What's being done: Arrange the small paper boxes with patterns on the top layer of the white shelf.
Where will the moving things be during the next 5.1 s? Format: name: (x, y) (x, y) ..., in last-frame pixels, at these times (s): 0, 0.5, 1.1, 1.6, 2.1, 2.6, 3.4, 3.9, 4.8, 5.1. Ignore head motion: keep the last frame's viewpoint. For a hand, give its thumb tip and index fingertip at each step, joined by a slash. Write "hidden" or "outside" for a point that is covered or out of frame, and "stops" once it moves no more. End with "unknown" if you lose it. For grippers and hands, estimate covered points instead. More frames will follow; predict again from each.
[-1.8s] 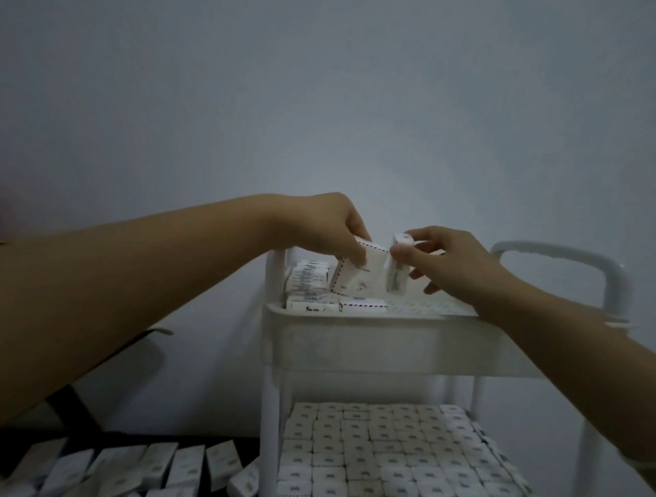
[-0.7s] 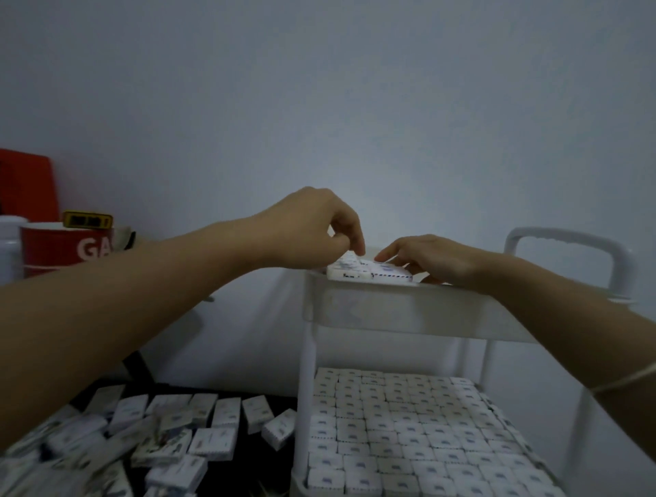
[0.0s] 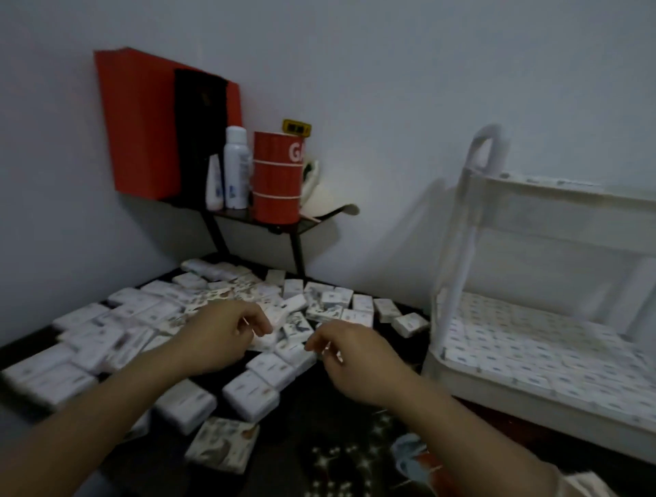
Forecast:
white paper box with striped border: (271, 370) (276, 375) (321, 419) (393, 385) (603, 78) (561, 161) (547, 182) (552, 182) hidden hidden
white paper box with striped border: (295, 354) (306, 369) (368, 427) (455, 475) outside outside (567, 169) (547, 177) hidden hidden
paper box with dark illustration: hidden hidden hidden hidden hidden hidden hidden hidden (355, 325) (348, 339)
left hand: (242, 324)/(270, 333) (285, 382)/(284, 363) (324, 435)/(339, 398) (408, 399)/(400, 374) (632, 72)/(604, 53) (574, 159)/(561, 144) (560, 158)/(559, 171) (540, 120)/(566, 130) (352, 292)/(342, 276) (348, 310)/(336, 298)
right hand: (326, 347)/(303, 339) (317, 400)/(306, 367) (368, 429)/(371, 393) (449, 483)/(442, 432) (655, 234)/(655, 179) outside (560, 173)/(554, 155) (568, 158)/(544, 157) (352, 296)/(370, 286) (351, 314)/(368, 300)

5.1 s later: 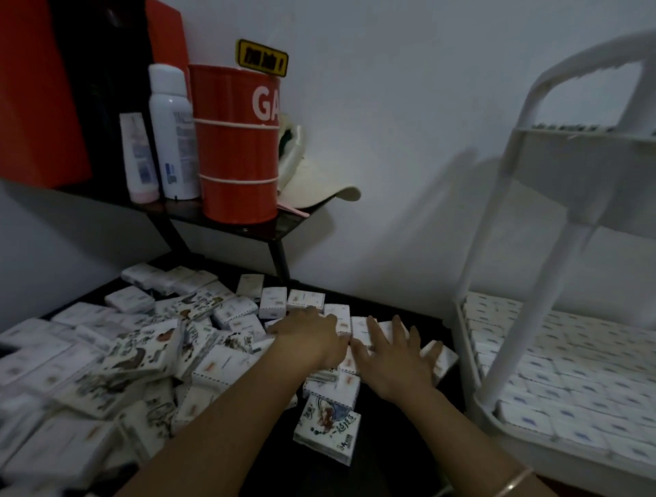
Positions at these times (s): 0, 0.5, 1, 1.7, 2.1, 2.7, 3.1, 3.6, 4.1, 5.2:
white paper box with striped border: hidden hidden (417, 463) (469, 493) outside outside outside outside outside (643, 127)
white paper box with striped border: (439, 361) (453, 437) outside outside outside outside outside outside (652, 128) (635, 144)
white paper box with striped border: hidden hidden (444, 489) outside outside outside hidden hidden hidden hidden
white paper box with striped border: hidden hidden (343, 432) (363, 467) stops
white paper box with striped border: hidden (275, 362) (301, 369) stops
paper box with colorful cartoon figure: (328, 428) (328, 428) outside hidden hidden hidden hidden hidden hidden hidden
white paper box with striped border: (333, 387) (315, 476) outside outside stops
paper box with dark illustration: (351, 373) (334, 433) outside outside stops
left hand: (348, 333)/(330, 313) (355, 367)/(359, 353) (430, 446)/(444, 429) outside/(496, 470) outside/(517, 457) outside outside outside outside (632, 123)/(655, 108)
right hand: (353, 337)/(372, 312) (351, 399)/(372, 359) outside/(462, 458) outside outside outside outside outside (652, 112)/(646, 109) outside/(639, 169)

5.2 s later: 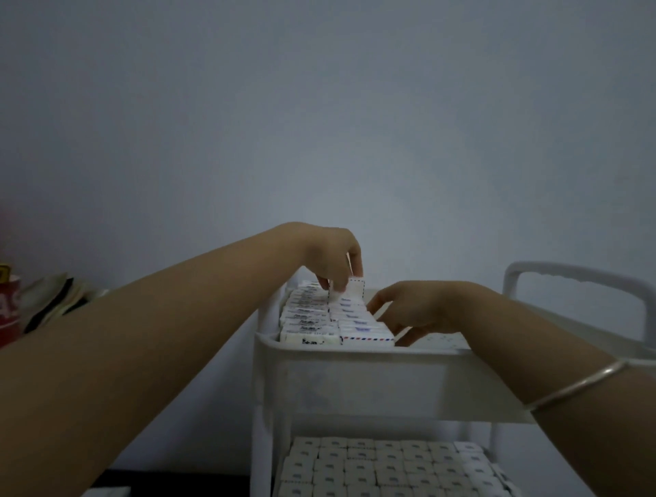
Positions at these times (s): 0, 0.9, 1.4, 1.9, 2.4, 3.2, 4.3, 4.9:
white paper box with striped border: hidden hidden outside outside outside (371, 243) (344, 298) (349, 294)
white paper box with striped border: hidden hidden outside outside outside (424, 251) (353, 293) (347, 290)
left hand: (341, 288)/(355, 276) (322, 263)/(360, 281) outside outside outside (375, 237)/(385, 217) (348, 281)/(345, 287) (356, 227)/(361, 242)
right hand: (383, 326)/(361, 318) (393, 304)/(363, 318) outside outside outside (413, 253)/(422, 249) (352, 293)/(352, 283) (352, 271)/(352, 269)

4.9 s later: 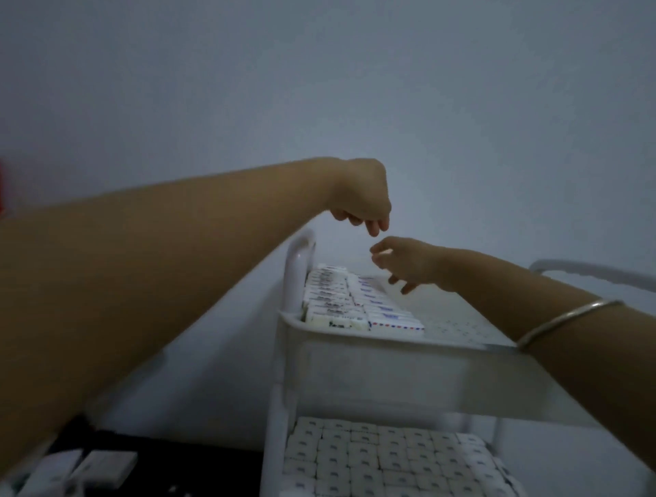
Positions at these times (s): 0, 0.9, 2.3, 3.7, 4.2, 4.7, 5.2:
white paper box with striped border: hidden outside (316, 425) (365, 261) (360, 273) stops
white paper box with striped border: hidden outside hidden (413, 256) (396, 261) (376, 265) (367, 272)
left hand: (381, 211)/(385, 226) outside (304, 385)/(356, 340) (362, 253)/(375, 247) (360, 269)/(363, 265) (359, 259)/(360, 269) (361, 263)/(361, 270)
right hand: (371, 256)/(370, 255) outside outside/(417, 461) (394, 251)/(408, 251) (379, 248)/(397, 239) (366, 261)/(375, 254) (379, 281)/(360, 271)

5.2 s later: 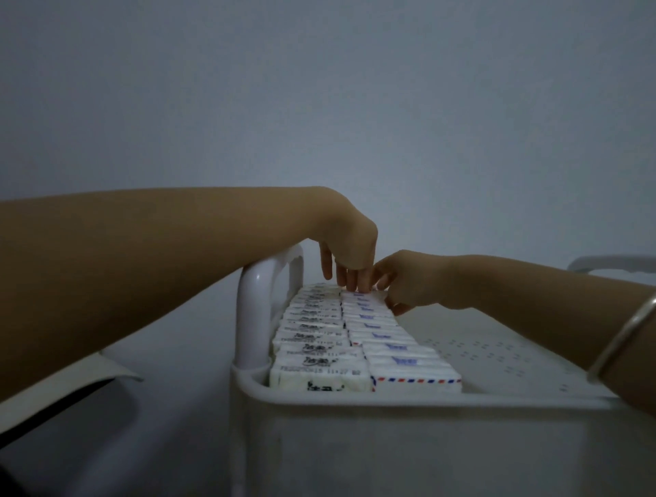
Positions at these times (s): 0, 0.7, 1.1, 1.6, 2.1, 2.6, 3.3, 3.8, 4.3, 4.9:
white paper box with striped border: outside outside outside outside outside hidden (420, 213) (448, 259) (504, 293) (481, 354)
white paper box with striped border: outside outside outside outside outside hidden (605, 288) (498, 377) stops
left hand: (361, 278)/(363, 287) (177, 323)/(227, 389) outside outside outside outside (415, 204)/(394, 194) (434, 283)/(443, 258) (432, 257)/(424, 257) (380, 309)/(419, 283)
right hand: (386, 299)/(363, 288) (266, 373)/(292, 428) outside outside outside unknown

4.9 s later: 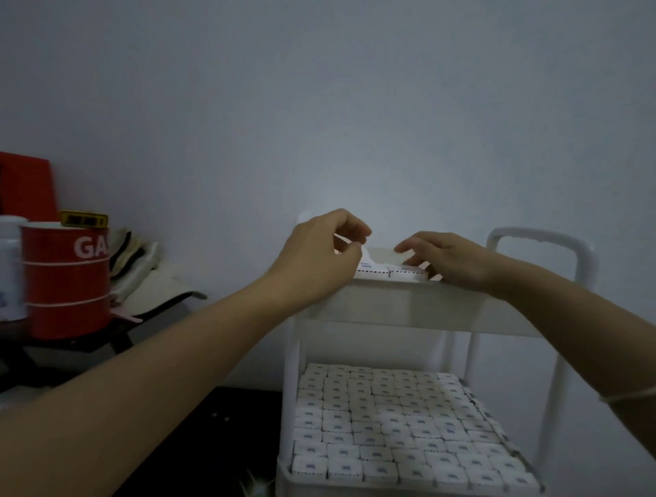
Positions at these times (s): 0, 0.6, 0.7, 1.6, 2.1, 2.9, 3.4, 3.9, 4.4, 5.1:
white paper box with striped border: outside outside outside outside (204, 473) (415, 206) (405, 213) (408, 258) (397, 268) (397, 268)
white paper box with striped border: hidden hidden outside outside (272, 449) (461, 232) (436, 232) (429, 237) (409, 253) (391, 263)
left hand: (355, 240)/(372, 231) outside outside outside (205, 486)/(211, 427) (407, 196)/(425, 189) (429, 192)/(405, 220) (413, 260)/(417, 246) (391, 247)/(396, 259) (356, 224)/(376, 233)
right hand: (405, 240)/(391, 254) outside outside outside/(78, 478) (278, 428)/(282, 407) (464, 206)/(463, 186) (429, 213)/(441, 209) (414, 252)/(426, 238) (401, 258)/(406, 244) (409, 234)/(399, 237)

